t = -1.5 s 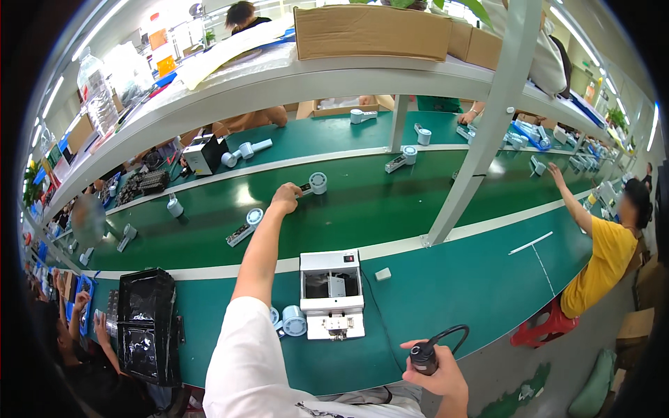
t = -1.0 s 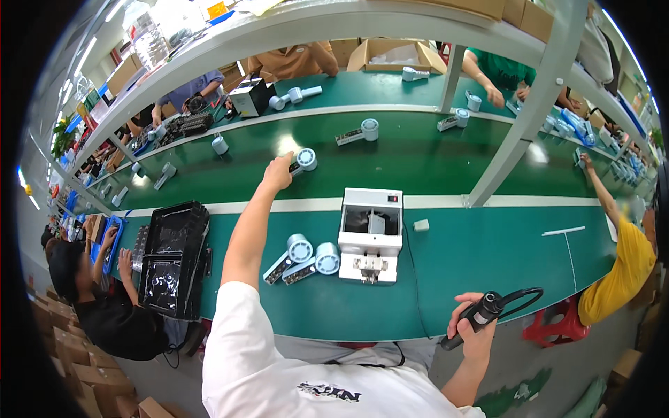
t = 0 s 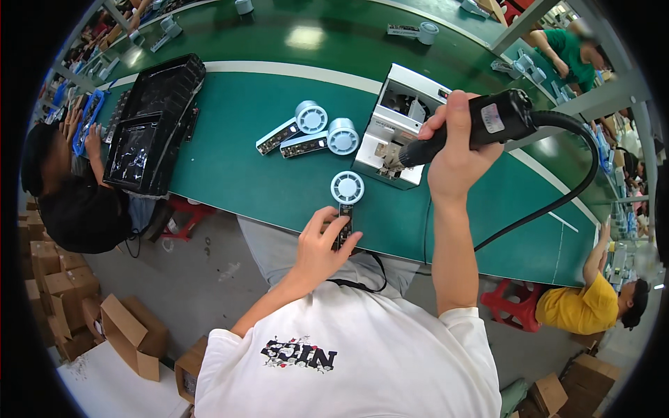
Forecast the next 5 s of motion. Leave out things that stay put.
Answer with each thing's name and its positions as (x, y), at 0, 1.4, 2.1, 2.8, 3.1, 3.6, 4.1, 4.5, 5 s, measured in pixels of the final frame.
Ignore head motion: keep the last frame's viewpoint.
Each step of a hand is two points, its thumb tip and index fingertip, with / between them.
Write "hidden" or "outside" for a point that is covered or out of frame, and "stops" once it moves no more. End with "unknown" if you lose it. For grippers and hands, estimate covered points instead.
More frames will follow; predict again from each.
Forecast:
black electric screwdriver: (470, 125) (416, 184) (414, 188) (406, 201) (474, 142) (455, 131) (450, 231) (447, 225) (438, 233)
light blue handheld fan with exposed circuit board: (345, 207) (354, 208) (354, 208) (353, 207) (354, 205) (352, 193) stops
left hand: (356, 236)/(344, 220) (369, 248)/(361, 219) (370, 247)/(362, 219) (368, 248)/(360, 218) (369, 248)/(368, 222) (379, 229)/(371, 210) stops
right hand: (456, 95)/(453, 101) (406, 164)/(411, 151) (391, 163)/(405, 154) (359, 189)/(382, 175) (465, 100)/(474, 99) (426, 102)/(439, 108) (440, 210)/(452, 199) (429, 203)/(448, 197) (412, 211)/(433, 209)

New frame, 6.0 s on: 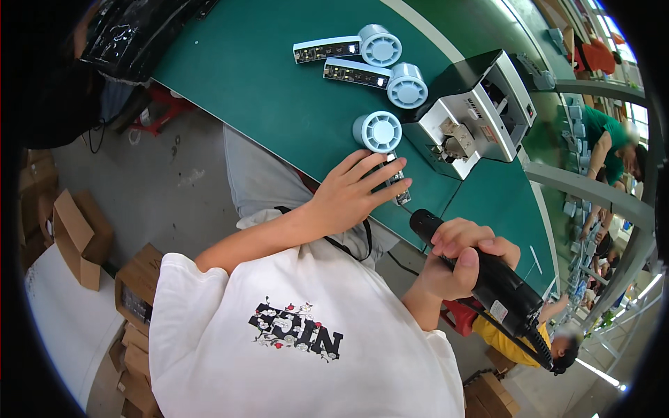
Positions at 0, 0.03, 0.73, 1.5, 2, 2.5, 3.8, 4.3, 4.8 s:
black electric screwdriver: (481, 270) (480, 269) (513, 250) (524, 239) (508, 246) (506, 244) (558, 170) (524, 208) (499, 187)
right hand: (466, 249)/(488, 240) (465, 249)/(486, 242) (532, 252)/(547, 224) (529, 206)/(545, 206) (515, 219)/(526, 219) (508, 217)/(522, 217) (564, 133)/(570, 140) (529, 171)/(541, 165) (478, 141)/(499, 139)

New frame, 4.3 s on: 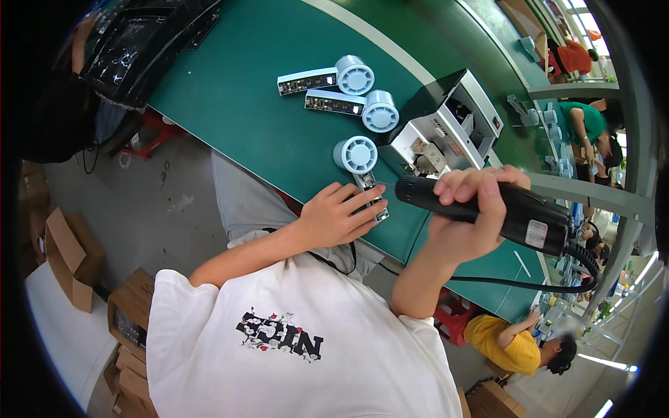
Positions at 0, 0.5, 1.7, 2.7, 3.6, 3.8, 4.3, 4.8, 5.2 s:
black electric screwdriver: (486, 210) (461, 194) (491, 249) (443, 255) stops
light blue handheld fan with exposed circuit board: (365, 176) (365, 177) (360, 178) (474, 27) (497, 50) stops
left hand: (370, 220)/(379, 204) (372, 222)/(382, 205) (386, 219)/(377, 202) (447, 16)/(455, 26) (357, 44)/(362, 41) (264, 113)/(260, 119) (297, 140)/(291, 144) (301, 146)/(295, 153) (304, 148)/(299, 156)
right hand: (487, 178)/(500, 170) (438, 156)/(458, 152) (491, 233)/(493, 221) (449, 233)/(442, 241) (451, 230)/(441, 240) (451, 229)/(443, 238) stops

